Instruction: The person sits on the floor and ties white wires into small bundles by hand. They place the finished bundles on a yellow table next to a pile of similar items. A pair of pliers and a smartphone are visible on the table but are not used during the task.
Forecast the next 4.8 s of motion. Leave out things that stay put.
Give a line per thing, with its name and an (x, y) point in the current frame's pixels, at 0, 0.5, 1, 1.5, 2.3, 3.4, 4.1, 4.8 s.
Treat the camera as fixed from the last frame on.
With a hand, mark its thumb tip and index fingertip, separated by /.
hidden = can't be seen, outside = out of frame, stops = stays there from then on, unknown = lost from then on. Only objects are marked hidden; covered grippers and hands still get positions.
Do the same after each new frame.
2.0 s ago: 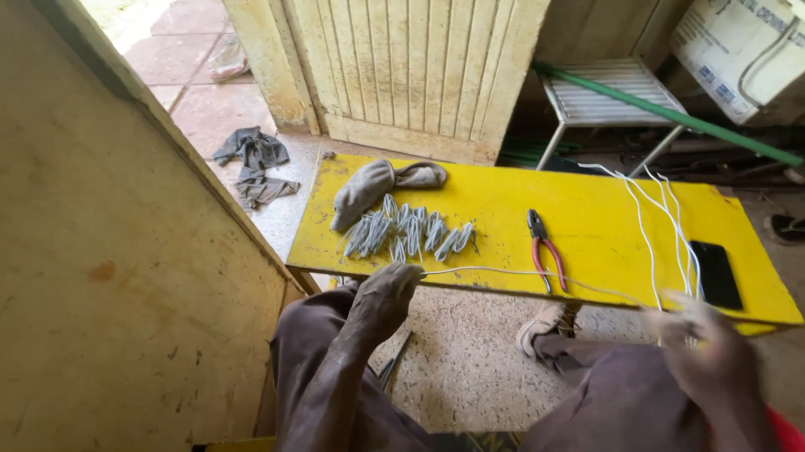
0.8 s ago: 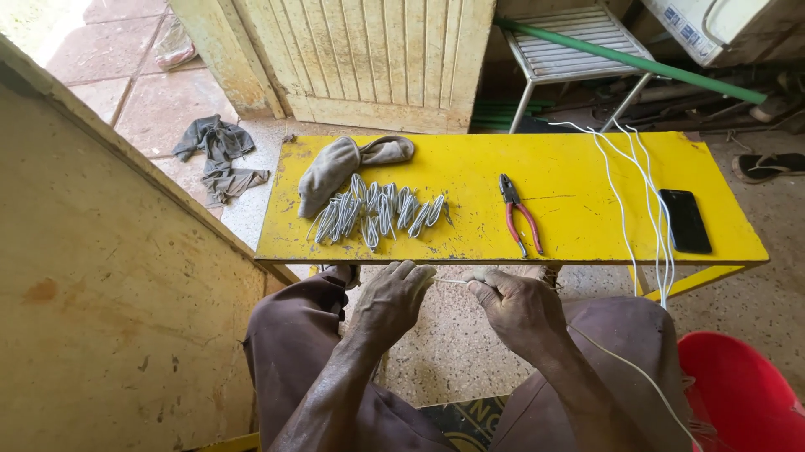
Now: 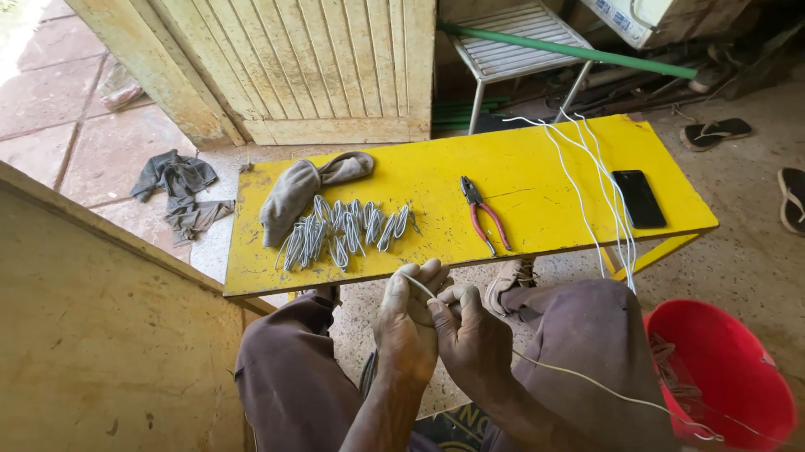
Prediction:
white wire: (516, 354) (509, 361) (520, 348) (489, 294) (422, 312) (405, 328) (451, 307) (427, 295)
left hand: (400, 278)/(416, 271) (396, 288)/(411, 286) (377, 285)/(394, 281) (416, 313)/(427, 324) (363, 282)/(378, 274) (357, 282)/(375, 304) (425, 323)/(419, 335) (379, 283)/(390, 283)
right hand: (434, 304)/(447, 304) (439, 333)/(443, 328) (456, 327)/(462, 331) (499, 290)/(502, 290) (434, 317)/(430, 308) (428, 338)/(425, 343) (480, 303)/(500, 302) (468, 320)/(482, 348)

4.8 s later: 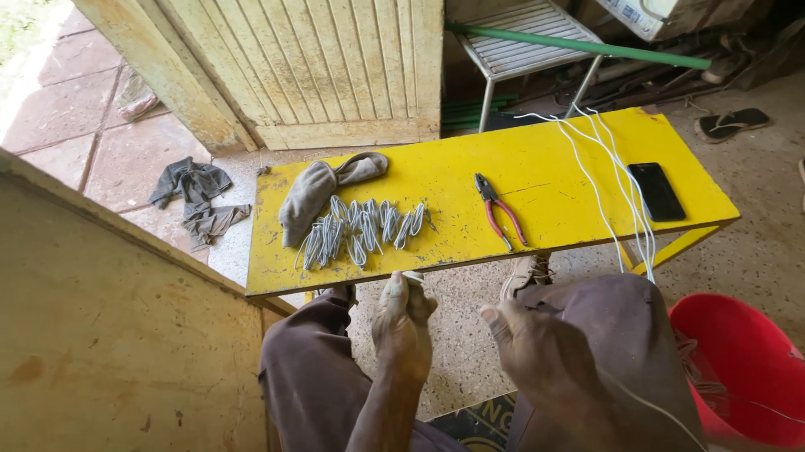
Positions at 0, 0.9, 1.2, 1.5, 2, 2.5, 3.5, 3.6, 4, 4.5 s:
white wire: (447, 291) (451, 336) (447, 343) (433, 346) (424, 343) (427, 336) (412, 257) (388, 272) (403, 331) (399, 342)
left hand: (399, 280)/(409, 280) (415, 294)/(446, 303) (404, 283)/(438, 313) (384, 279)/(415, 306) (373, 273)/(394, 297) (394, 274)/(396, 312) (384, 278)/(397, 284) (354, 282)/(380, 290) (353, 282)/(381, 288) (342, 278)/(380, 310)
right hand: (489, 315)/(504, 342) (465, 367)/(491, 398) (460, 378)/(482, 387) (462, 393)/(472, 391) (469, 392)/(465, 378) (489, 387)/(469, 367) (511, 268)/(523, 292) (494, 326)/(491, 317) (489, 395)/(462, 375) (497, 401)/(479, 387)

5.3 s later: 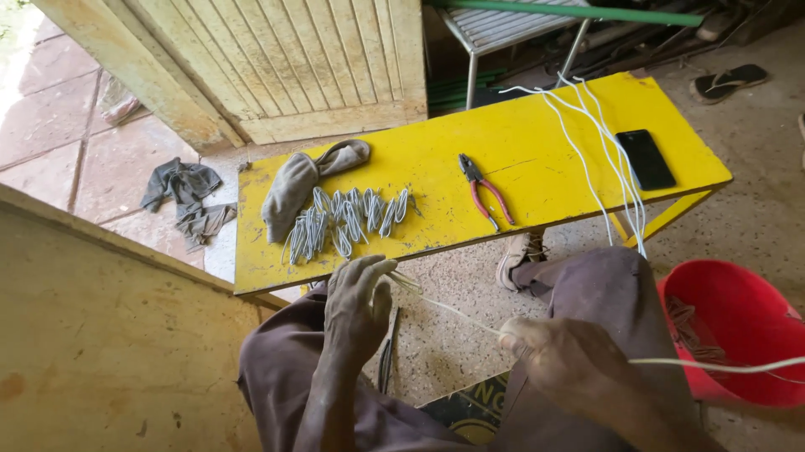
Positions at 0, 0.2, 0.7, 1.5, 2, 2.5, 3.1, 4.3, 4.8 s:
white wire: (421, 295) (428, 299) (435, 293) (394, 306) (402, 317) (401, 317) (417, 318) (411, 313) (407, 315)
left hand: (384, 284)/(393, 265) (424, 308)/(430, 285) (419, 297)/(434, 317) (355, 284)/(394, 285) (373, 283)/(398, 292) (373, 280)/(397, 292) (393, 285)/(396, 269) (377, 286)/(398, 284) (370, 291)/(395, 287)
right hand: (535, 353)/(502, 346) (532, 322)/(520, 320) (513, 285)/(509, 276) (460, 349)/(421, 312) (427, 354)/(439, 356) (428, 352)/(443, 357) (475, 350)/(470, 345) (446, 342)/(462, 351) (441, 356)/(450, 351)

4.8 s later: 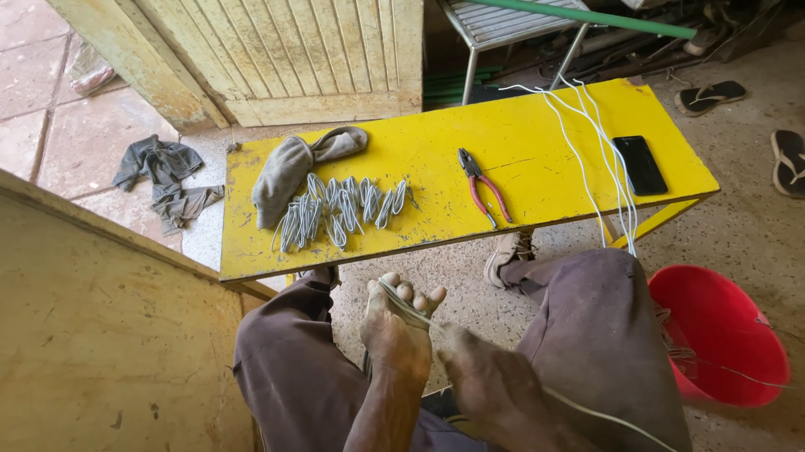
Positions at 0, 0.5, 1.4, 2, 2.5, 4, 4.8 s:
white wire: (406, 309) (436, 302) (340, 285) (331, 295) (386, 298) (336, 291) (328, 307)
left hand: (369, 283)/(395, 280) (432, 319)/(442, 291) (294, 262)/(320, 263) (290, 264)/(317, 272) (376, 272)/(385, 276) (301, 264)/(329, 264) (278, 275)/(311, 286)
right hand: (440, 351)/(447, 346) (553, 336)/(514, 337) (398, 319)/(401, 324) (384, 340)/(393, 339) (430, 296)/(449, 315) (418, 314)/(416, 327) (396, 334)/(406, 360)

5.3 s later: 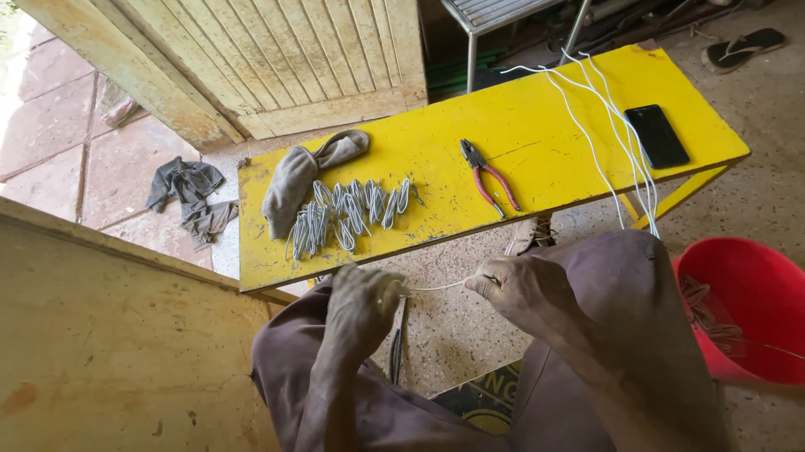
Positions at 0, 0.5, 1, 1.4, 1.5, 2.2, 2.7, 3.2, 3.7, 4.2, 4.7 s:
white wire: (405, 289) (404, 293) (384, 297) (387, 308) (387, 309) (398, 297) (417, 308) (416, 306) (405, 304) (405, 313) (402, 300)
left hand: (397, 282)/(405, 286) (383, 271)/(410, 305) (372, 267)/(364, 274) (358, 267)/(381, 283) (356, 268)/(380, 286) (396, 297)/(408, 264) (439, 312)/(429, 312) (400, 279)/(420, 277) (379, 272)/(395, 278) (387, 279)/(402, 285) (380, 268)/(402, 262)
right hand: (474, 275)/(493, 298) (466, 270)/(469, 281) (425, 310)/(429, 342) (413, 328)/(423, 362) (411, 332)/(419, 365) (440, 296)/(462, 320) (442, 285)/(479, 295) (431, 296)/(421, 324) (425, 281)/(411, 296) (408, 322)/(399, 313) (407, 307)/(406, 306)

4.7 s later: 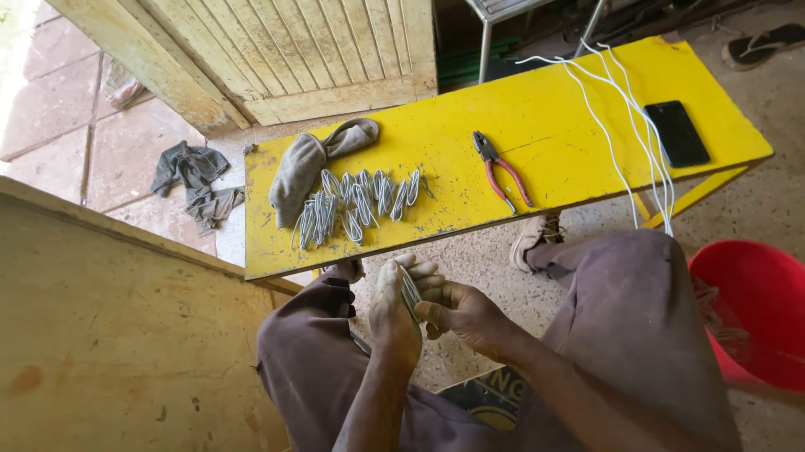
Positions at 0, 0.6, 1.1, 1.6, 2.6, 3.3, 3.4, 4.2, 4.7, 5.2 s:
white wire: (410, 295) (424, 203) stops
white wire: (665, 177) (665, 177) (645, 144) (665, 157) (650, 153) (655, 146) (654, 146) (674, 143) (609, 199) (561, 271)
left hand: (389, 262)/(411, 256) (388, 251)/(400, 246) (407, 252)/(413, 248) (420, 259)/(428, 255) (428, 263)/(437, 265) (428, 264)/(438, 266) (428, 264)/(438, 266) (421, 267)/(427, 263) (380, 253)/(370, 221) (398, 267)/(403, 274)
right hand: (415, 302)/(413, 302) (418, 212)/(425, 214) (614, 144)/(611, 145) (659, 147)/(659, 153) (644, 148)/(641, 149) (649, 137)/(644, 136) (648, 138)/(645, 136) (671, 140)/(669, 137) (740, 243)/(718, 239) (615, 289)/(594, 288)

